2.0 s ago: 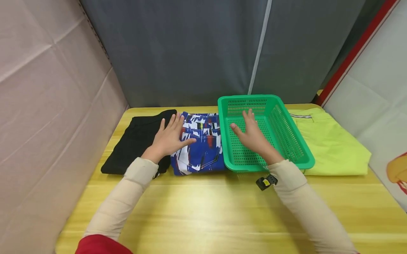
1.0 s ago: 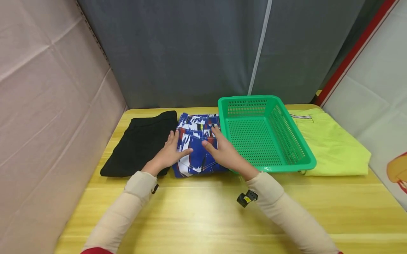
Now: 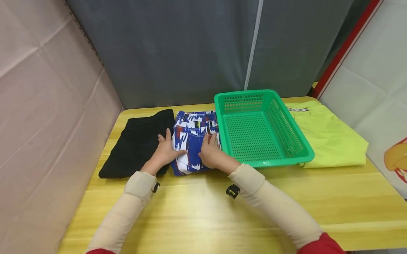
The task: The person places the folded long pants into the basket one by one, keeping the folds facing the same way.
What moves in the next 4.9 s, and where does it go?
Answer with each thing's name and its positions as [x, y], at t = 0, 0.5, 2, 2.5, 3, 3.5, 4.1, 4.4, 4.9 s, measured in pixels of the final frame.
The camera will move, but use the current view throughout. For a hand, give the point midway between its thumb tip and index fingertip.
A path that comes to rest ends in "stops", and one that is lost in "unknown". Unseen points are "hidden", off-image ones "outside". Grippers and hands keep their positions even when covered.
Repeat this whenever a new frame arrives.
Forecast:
left hand: [175, 140] [176, 144] [177, 150] stops
right hand: [203, 144] [206, 151] [209, 153] [210, 149] [210, 148] [211, 142] [207, 150] stops

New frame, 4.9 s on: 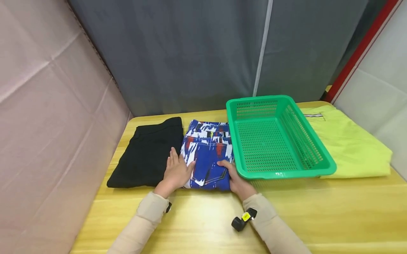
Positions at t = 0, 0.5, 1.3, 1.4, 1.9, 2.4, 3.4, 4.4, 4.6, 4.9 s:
blue, white and red patterned folded pants: [207, 155] [207, 156] [206, 157] [206, 158] [203, 156] [201, 156] [200, 157] [202, 156] [202, 154] [197, 154]
left hand: [186, 159] [185, 158] [185, 161] [186, 160] [186, 155] [182, 154] [181, 151] [186, 149] [188, 149] [181, 149]

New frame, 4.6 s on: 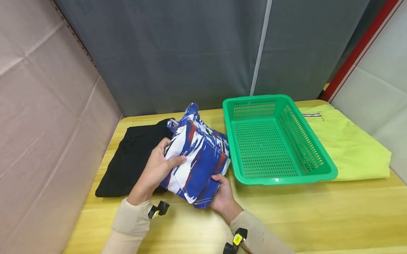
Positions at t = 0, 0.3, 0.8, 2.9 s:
blue, white and red patterned folded pants: [196, 159] [190, 158] [179, 159] [231, 129]
left hand: [181, 153] [174, 154] [159, 154] [194, 122]
right hand: [205, 174] [201, 174] [194, 174] unknown

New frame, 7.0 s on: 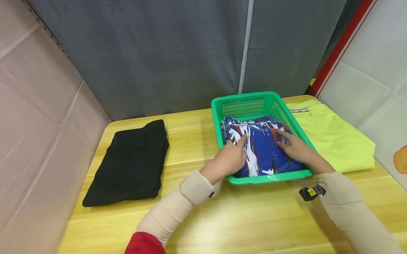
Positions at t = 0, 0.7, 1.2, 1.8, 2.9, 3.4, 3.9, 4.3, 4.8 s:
left hand: [245, 142] [243, 147] [245, 146] [242, 154] [214, 148] [185, 141] [151, 138] [124, 141] [106, 155]
right hand: [279, 136] [274, 142] [274, 140] [274, 145] [254, 137] [220, 137] [188, 147] [177, 156] [173, 166]

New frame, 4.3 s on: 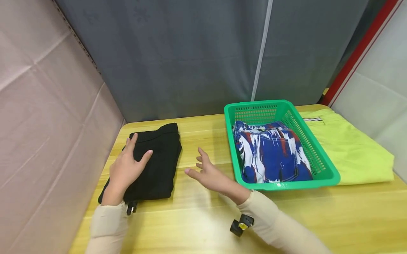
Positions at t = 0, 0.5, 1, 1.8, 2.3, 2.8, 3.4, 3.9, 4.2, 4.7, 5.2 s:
black folded pants: [146, 163] [146, 163] [146, 163] [147, 163] [150, 163] [155, 165] [159, 164] [165, 155] [173, 147] [191, 136] [217, 125]
left hand: [142, 142] [123, 155] [120, 166] [123, 169] [124, 167] [126, 169] [130, 168] [136, 161] [143, 154] [166, 145] [191, 137]
right hand: [191, 159] [186, 169] [176, 174] [167, 174] [168, 171] [177, 169] [182, 166] [190, 156] [199, 147] [218, 136] [244, 123]

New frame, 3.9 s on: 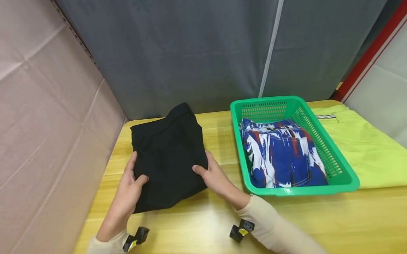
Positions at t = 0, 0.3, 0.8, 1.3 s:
black folded pants: [169, 159] [176, 152] [196, 139] [223, 127]
left hand: [138, 163] [145, 157] [169, 147] [196, 139]
right hand: [195, 157] [205, 149] [225, 137] [255, 124]

